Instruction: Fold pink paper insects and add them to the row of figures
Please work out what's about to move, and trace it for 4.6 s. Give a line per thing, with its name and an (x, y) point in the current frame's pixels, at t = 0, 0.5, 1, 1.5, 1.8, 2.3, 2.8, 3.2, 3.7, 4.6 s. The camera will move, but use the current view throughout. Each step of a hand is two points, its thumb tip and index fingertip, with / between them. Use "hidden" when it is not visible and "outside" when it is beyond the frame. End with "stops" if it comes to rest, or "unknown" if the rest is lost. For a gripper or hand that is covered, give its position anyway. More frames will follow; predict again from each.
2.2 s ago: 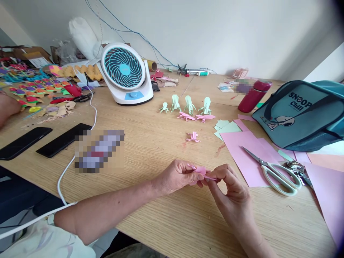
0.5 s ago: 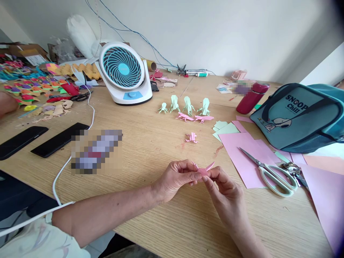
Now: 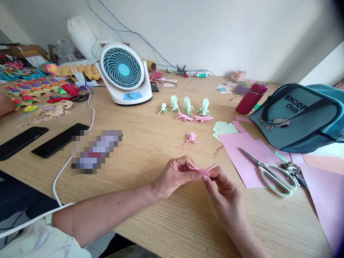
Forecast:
pink folded paper insect: (203, 172) (202, 173) (200, 174) (198, 174) (197, 179) (197, 176) (196, 174) (196, 174) (201, 175) (198, 178)
left hand: (204, 176)/(193, 174) (206, 176)/(202, 176) (203, 178)/(203, 177) (205, 176)/(196, 178) (207, 178)/(200, 184) (206, 177)/(205, 181) (207, 179)/(204, 182) (206, 178)/(203, 182) (199, 175)/(203, 177) (204, 181)/(204, 183)
right hand: (204, 177)/(205, 185) (206, 177)/(206, 185) (204, 179)/(203, 185) (203, 177)/(204, 175) (208, 176)/(205, 169) (207, 177)/(206, 179) (206, 179)/(206, 182) (209, 180)/(207, 181) (205, 177)/(203, 179) (204, 179)/(204, 186)

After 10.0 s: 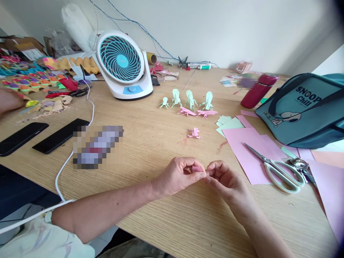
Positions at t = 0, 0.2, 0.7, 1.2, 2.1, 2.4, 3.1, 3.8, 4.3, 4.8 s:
right hand: (205, 180)/(210, 172) (207, 175)/(209, 171) (208, 175)/(211, 169) (210, 172)/(211, 169) (210, 173)/(211, 172) (211, 178)/(208, 180) (213, 177)/(209, 179) (213, 179)/(207, 179) (212, 178)/(209, 180) (212, 177)/(207, 177)

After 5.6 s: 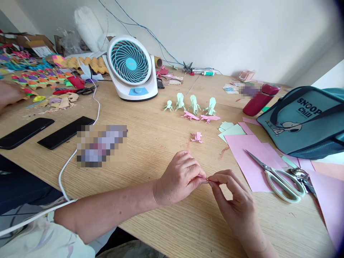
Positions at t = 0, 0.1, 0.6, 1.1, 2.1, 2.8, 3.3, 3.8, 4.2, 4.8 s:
pink folded paper insect: (203, 179) (203, 179) (204, 180) (195, 169) (193, 176) (206, 174) (208, 172) stops
left hand: (208, 178)/(203, 180) (208, 178)/(202, 180) (207, 178)/(204, 181) (206, 174)/(205, 177) (210, 174)/(202, 177) (204, 162)/(203, 162) (210, 172)/(204, 172) (211, 171)/(206, 173) (212, 172)/(207, 176) (214, 175)/(207, 176)
right hand: (214, 182)/(210, 184) (214, 183)/(209, 185) (214, 185)/(210, 188) (217, 178)/(212, 178) (207, 182)/(202, 185) (207, 176)/(203, 182) (212, 173)/(210, 176) (210, 174)/(208, 178) (209, 175)/(206, 178) (210, 173)/(209, 177)

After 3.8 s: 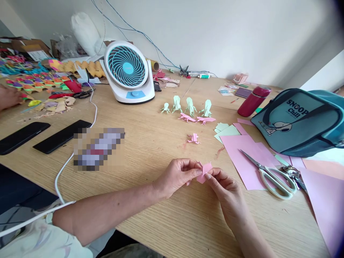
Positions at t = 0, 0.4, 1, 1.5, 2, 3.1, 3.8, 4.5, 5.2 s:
pink folded paper insect: (204, 173) (204, 174) (204, 172) (198, 166) (198, 167) (196, 165) (203, 171) (204, 172) (203, 166)
left hand: (206, 171)/(202, 173) (208, 172)/(203, 176) (209, 175)/(203, 176) (204, 165)/(196, 171) (203, 166)/(196, 172) (201, 163)/(195, 174) (207, 172)/(203, 175) (205, 172)/(200, 173) (206, 169)/(199, 168)
right hand: (206, 174)/(204, 178) (204, 175)/(202, 178) (206, 173)/(205, 177) (204, 174)/(203, 177) (193, 181)/(190, 178) (196, 179)/(192, 178) (208, 174)/(205, 181) (207, 176)/(205, 177) (206, 177)/(211, 175)

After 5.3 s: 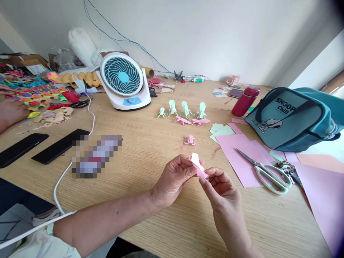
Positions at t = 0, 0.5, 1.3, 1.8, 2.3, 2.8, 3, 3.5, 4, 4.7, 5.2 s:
pink folded paper insect: (197, 166) (196, 162) (195, 164) (196, 173) (197, 174) (199, 174) (199, 173) (202, 175) (201, 175) (199, 176) (199, 177)
left hand: (199, 168)/(194, 169) (199, 165)/(192, 166) (199, 167)/(192, 153) (202, 176)/(205, 174) (198, 176)/(205, 173) (201, 177)/(206, 172) (201, 176)/(206, 170) (200, 178)/(207, 171) (200, 176)/(204, 172) (200, 174)/(202, 175) (198, 174)/(200, 177)
right hand: (201, 177)/(206, 174) (202, 176)/(205, 172) (208, 173)/(209, 168) (204, 177)/(205, 173) (203, 176)/(201, 177) (204, 174)/(203, 176) (204, 174)/(202, 178) (206, 174)/(203, 179) (202, 176)/(202, 177) (203, 178)/(204, 175) (202, 179)/(202, 177)

